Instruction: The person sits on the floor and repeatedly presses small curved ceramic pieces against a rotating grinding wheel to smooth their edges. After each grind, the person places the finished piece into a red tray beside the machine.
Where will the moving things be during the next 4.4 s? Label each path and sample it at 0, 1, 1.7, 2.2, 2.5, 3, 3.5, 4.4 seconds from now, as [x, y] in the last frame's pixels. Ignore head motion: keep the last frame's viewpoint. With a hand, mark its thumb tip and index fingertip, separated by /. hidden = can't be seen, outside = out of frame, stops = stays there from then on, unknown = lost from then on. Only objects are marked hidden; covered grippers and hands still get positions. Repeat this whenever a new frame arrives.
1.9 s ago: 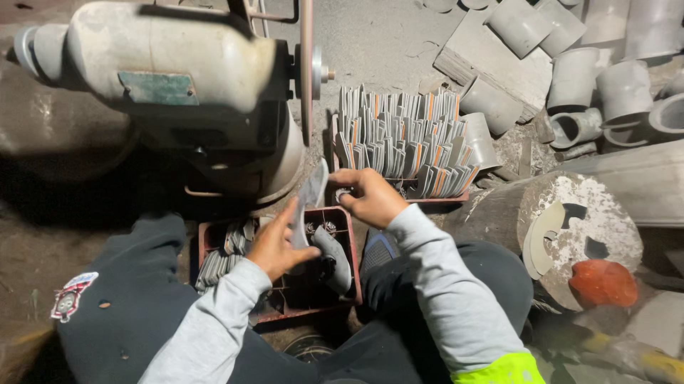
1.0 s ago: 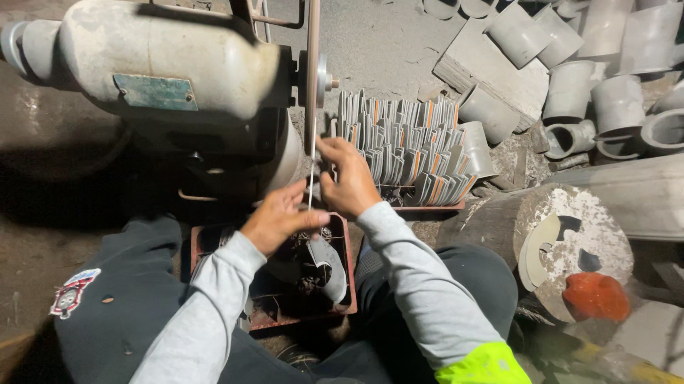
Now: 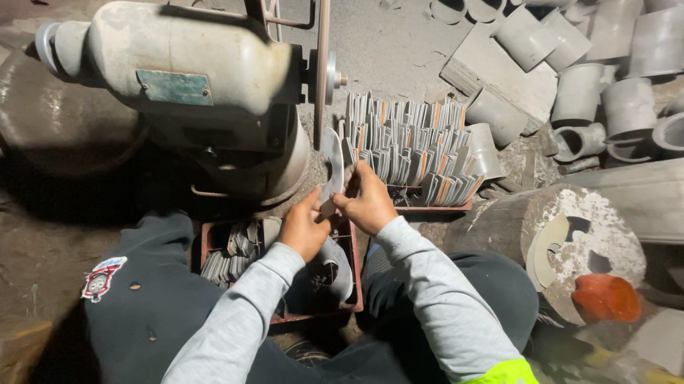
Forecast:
light grey curved flat piece: [335, 171] [329, 199] [327, 152] [320, 177] [326, 218] [326, 240] [325, 254] [299, 215]
grey curved flat pieces, thin stack: [341, 269] [341, 269] [341, 269] [341, 269] [341, 269] [341, 269] [330, 270] [300, 218]
left hand: [333, 219]/[318, 190] [301, 234]/[301, 196] [330, 200]/[334, 181] [326, 224]/[328, 205] [301, 245]/[299, 209] [282, 226]/[265, 193] [291, 244]/[281, 214] [280, 198]/[296, 192]
right hand: [335, 197]/[343, 175] [370, 205]/[344, 179] [341, 170]/[329, 127] [339, 188]/[327, 145] [371, 200]/[364, 160] [337, 246]/[342, 231] [331, 270]/[342, 248] [314, 232]/[305, 210]

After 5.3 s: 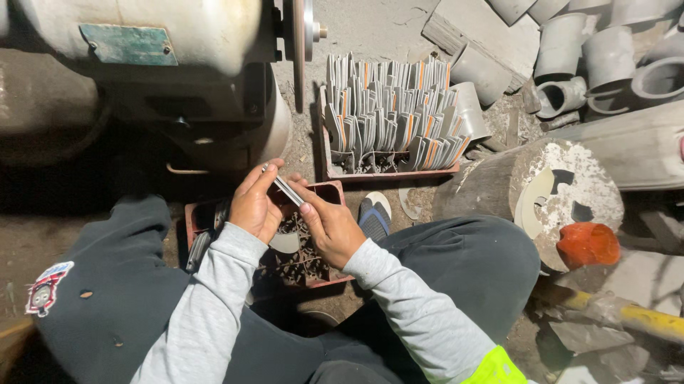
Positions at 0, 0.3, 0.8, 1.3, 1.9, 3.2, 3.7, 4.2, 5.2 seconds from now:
light grey curved flat piece: [286, 189] [296, 187] [415, 123] [412, 148] hidden hidden hidden hidden hidden
grey curved flat pieces, thin stack: [290, 190] [300, 191] [416, 124] [414, 147] hidden hidden hidden hidden hidden
mottled pale curved flat piece: [284, 242] [284, 242] [284, 242] [284, 242] [284, 242] [299, 124] [301, 152] [302, 117] [320, 135]
left hand: [269, 168]/[282, 163] [296, 173]/[297, 167] [326, 187]/[314, 160] [325, 194]/[316, 168] [201, 151]/[203, 147] [315, 159]/[317, 138] [312, 204]/[312, 178] [309, 167]/[311, 145] [311, 190]/[305, 155]
right hand: [301, 204]/[289, 180] [309, 208]/[316, 194] [415, 139]/[423, 134] [407, 161]/[416, 160] [316, 195]/[319, 174] [326, 123]/[311, 84] [335, 160]/[311, 130] [322, 129]/[310, 95] [340, 146]/[320, 124]

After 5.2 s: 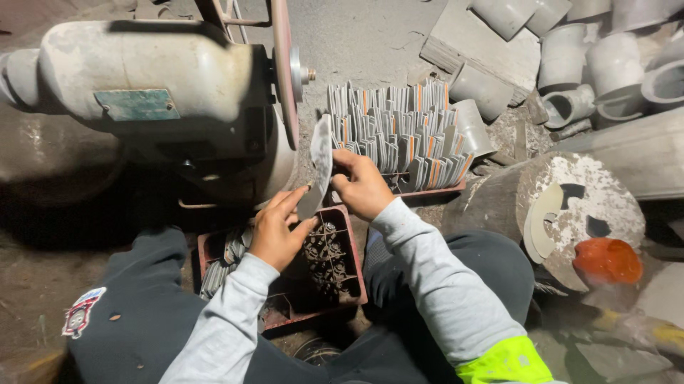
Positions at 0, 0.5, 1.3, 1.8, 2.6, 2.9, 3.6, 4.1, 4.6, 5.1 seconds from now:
mottled pale curved flat piece: [322, 165] [299, 143] [303, 146] [300, 156] [316, 178] [302, 153] [301, 186] [302, 159] [307, 195] [335, 242]
left hand: [311, 222]/[304, 188] [303, 189]/[304, 176] [308, 182]/[310, 171] [309, 204]/[313, 190] [329, 226]/[309, 184] [309, 180]/[314, 163] [315, 235]/[283, 190] [313, 205]/[314, 173] [282, 240]/[278, 191] [283, 241]/[267, 199]
right hand: [335, 179]/[316, 159] [314, 150]/[300, 115] [317, 153]/[303, 113] [318, 176]/[305, 132] [331, 163]/[328, 139] [321, 148]/[301, 111] [344, 192]/[321, 175] [316, 158]/[301, 131] [349, 181]/[326, 174] [342, 234]/[342, 229]

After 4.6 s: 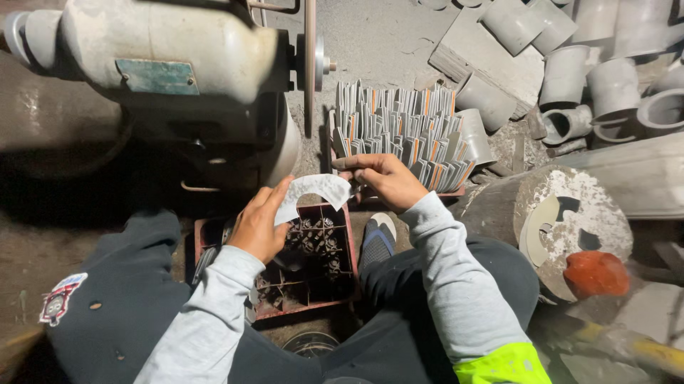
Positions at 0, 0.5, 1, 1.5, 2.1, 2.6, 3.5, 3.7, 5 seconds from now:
mottled pale curved flat piece: [312, 187] [335, 238] stops
darker grey curved flat piece: hidden [281, 263] [276, 264] [281, 223] [329, 137] [326, 157] [320, 129] [319, 162] [331, 173]
left hand: [285, 229]/[286, 179] [287, 230]/[273, 186] [282, 227]/[270, 189] [288, 220]/[279, 193] [319, 183]/[318, 171] [322, 209]/[317, 184] [314, 185]/[321, 175] [321, 216]/[320, 195] [310, 226]/[295, 189]
right hand: [358, 174]/[336, 165] [341, 230]/[341, 225] [286, 268]/[286, 249] [327, 216]/[315, 199] [326, 147]/[319, 115] [341, 173]/[321, 145] [330, 145]/[320, 112] [335, 173]/[319, 142] [349, 193]/[322, 168]

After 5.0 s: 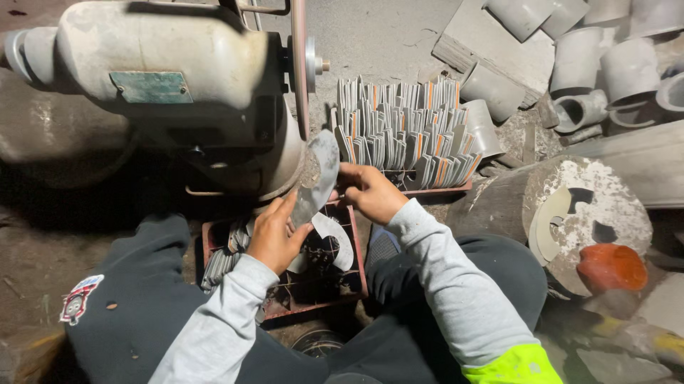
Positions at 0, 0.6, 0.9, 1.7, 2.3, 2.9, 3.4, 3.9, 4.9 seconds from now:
darker grey curved flat piece: [323, 179] [310, 133] [314, 170] [320, 176] [311, 148] [316, 164] [312, 169] [339, 185] [328, 188]
left hand: [311, 229]/[296, 192] [316, 158]/[321, 157] [326, 221]/[324, 203] [332, 229]/[308, 175] [312, 174]/[322, 160] [328, 215]/[314, 175] [320, 218]/[312, 183] [325, 225]/[310, 178] [302, 227]/[303, 195]
right hand: [349, 195]/[322, 170] [327, 136]/[315, 97] [338, 192]/[320, 149] [346, 146]/[338, 130] [329, 144]/[314, 110] [340, 165]/[321, 147] [329, 172]/[313, 144] [342, 165]/[340, 154] [360, 190]/[334, 176]

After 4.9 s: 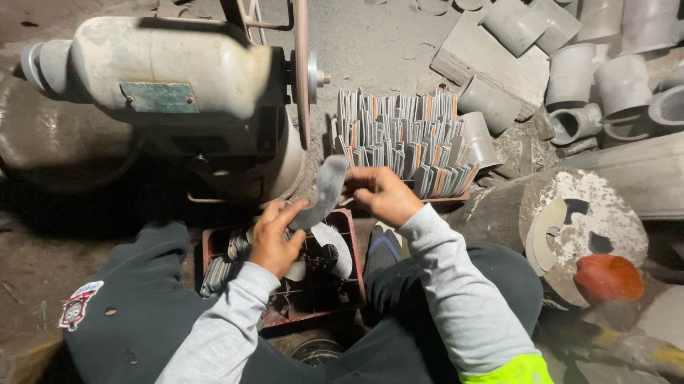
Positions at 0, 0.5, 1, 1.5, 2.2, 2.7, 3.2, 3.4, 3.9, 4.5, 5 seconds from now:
darker grey curved flat piece: [327, 195] [310, 147] [315, 174] [312, 148] [320, 192] [326, 188] [313, 158] [312, 158] [312, 176] [319, 194] [337, 182]
left hand: [301, 233]/[303, 202] [316, 183]/[317, 167] [321, 225]/[319, 194] [318, 193]/[318, 172] [324, 245]/[319, 221] [321, 229]/[308, 171] [313, 180]/[311, 167] [311, 183]/[314, 172] [316, 226]/[303, 192] [300, 228]/[299, 187] [333, 236]/[313, 195]
right hand: [359, 197]/[333, 183] [329, 147]/[313, 113] [337, 186]/[318, 155] [329, 160]/[316, 126] [340, 221]/[317, 185] [346, 192]/[335, 172] [325, 149]/[314, 119] [324, 150]/[314, 119] [347, 184]/[328, 163] [339, 176]/[333, 172] [345, 190]/[347, 180]

